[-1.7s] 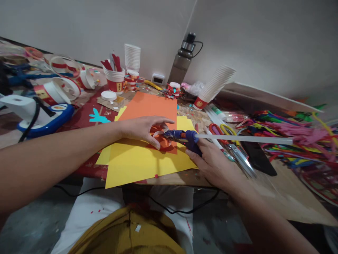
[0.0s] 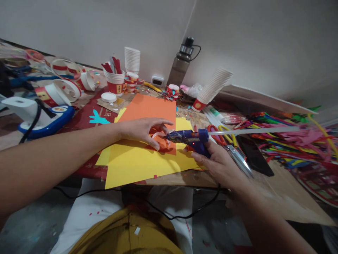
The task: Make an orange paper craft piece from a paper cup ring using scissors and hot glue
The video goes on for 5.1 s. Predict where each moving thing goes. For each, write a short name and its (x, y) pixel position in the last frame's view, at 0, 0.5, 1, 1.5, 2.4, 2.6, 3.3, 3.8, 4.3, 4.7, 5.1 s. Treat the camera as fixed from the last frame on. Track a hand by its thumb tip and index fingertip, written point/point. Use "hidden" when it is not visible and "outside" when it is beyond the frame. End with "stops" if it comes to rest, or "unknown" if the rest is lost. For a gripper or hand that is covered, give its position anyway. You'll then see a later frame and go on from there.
blue hot glue gun: (195, 138) (213, 128) (215, 104) (205, 109) (212, 107) (216, 103) (203, 117) (194, 128) (187, 133) stops
right hand: (190, 152)/(186, 137) (204, 141)/(202, 134) (206, 114)/(207, 111) (199, 116)/(201, 114) (203, 113)/(206, 114) (207, 112)/(210, 110) (201, 133)/(195, 127) (193, 141)/(186, 134) (186, 144)/(190, 144) (187, 144)/(190, 147) (189, 145)/(193, 147)

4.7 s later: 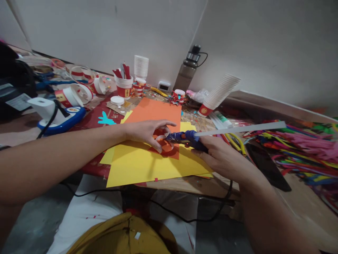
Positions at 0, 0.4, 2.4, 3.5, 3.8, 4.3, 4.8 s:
blue hot glue gun: (189, 138) (191, 138) (204, 128) (228, 119) (229, 120) (224, 117) (228, 112)
orange paper sheet: (156, 115) (156, 115) (151, 123) (154, 126) (147, 127) (152, 135) (157, 146)
paper cup ring: (165, 143) (165, 143) (169, 144) (191, 143) (191, 138) (193, 134) (194, 130)
left hand: (163, 153)/(178, 127) (163, 152)/(179, 125) (161, 108)/(163, 100) (141, 98)/(133, 101) (130, 100)/(119, 102) unknown
right hand: (190, 149)/(194, 152) (193, 150)/(197, 152) (204, 145)/(196, 136) (221, 134)/(214, 127) (221, 133)/(216, 126) (216, 130)/(213, 123) (218, 128)/(217, 121)

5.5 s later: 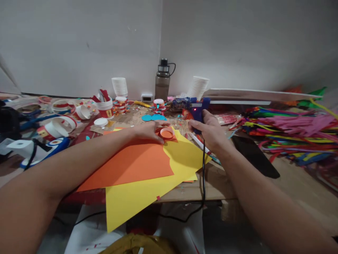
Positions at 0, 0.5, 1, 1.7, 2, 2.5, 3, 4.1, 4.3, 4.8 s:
blue hot glue gun: (194, 108) (196, 108) (196, 109) (196, 109) (194, 111) (190, 118) (187, 123) (184, 126) (183, 127) (180, 128)
right hand: (188, 120)/(190, 115) (189, 121)/(191, 117) (188, 123)/(191, 117) (189, 122)/(189, 115) (187, 124)/(187, 114) (186, 130)/(184, 122) (185, 134)/(182, 128) (184, 134)/(182, 132) stops

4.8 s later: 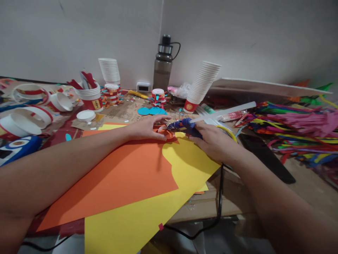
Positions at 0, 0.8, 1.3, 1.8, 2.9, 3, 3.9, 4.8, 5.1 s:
right hand: (190, 134)/(185, 129) (187, 135)/(185, 132) (190, 137)/(186, 134) (187, 136)/(185, 131) (192, 137)/(188, 132) (191, 137)/(186, 131) (192, 137)/(190, 134) (191, 137)/(188, 132) (191, 137)/(186, 134)

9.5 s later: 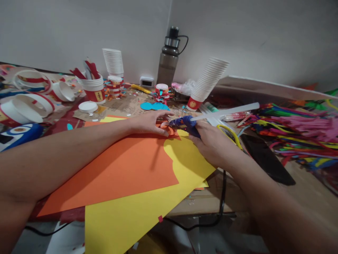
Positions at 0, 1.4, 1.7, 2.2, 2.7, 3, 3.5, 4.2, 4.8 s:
blue hot glue gun: (187, 123) (194, 121) (195, 121) (195, 118) (196, 119) (206, 113) (212, 109) (203, 114) (195, 119)
orange paper sheet: (121, 168) (121, 168) (121, 168) (121, 168) (124, 168) (124, 167) (146, 184) (157, 189) (157, 189)
paper cup ring: (167, 128) (167, 128) (167, 128) (168, 128) (165, 126) (161, 114) (153, 112) (149, 127) (147, 127)
left hand: (168, 136)/(176, 115) (168, 136)/(176, 116) (167, 137)/(175, 114) (154, 134)/(160, 121) (157, 124)/(155, 118) (155, 110)/(148, 110) (145, 123)/(147, 122) (137, 114)/(125, 121) (147, 120)/(148, 111)
right hand: (190, 134)/(187, 127) (195, 132)/(194, 130) (196, 132)/(194, 128) (196, 132)/(193, 128) (198, 131)/(195, 127) (200, 127)/(195, 115) (203, 122)/(199, 108) (197, 128)/(191, 115) (190, 131)/(185, 117)

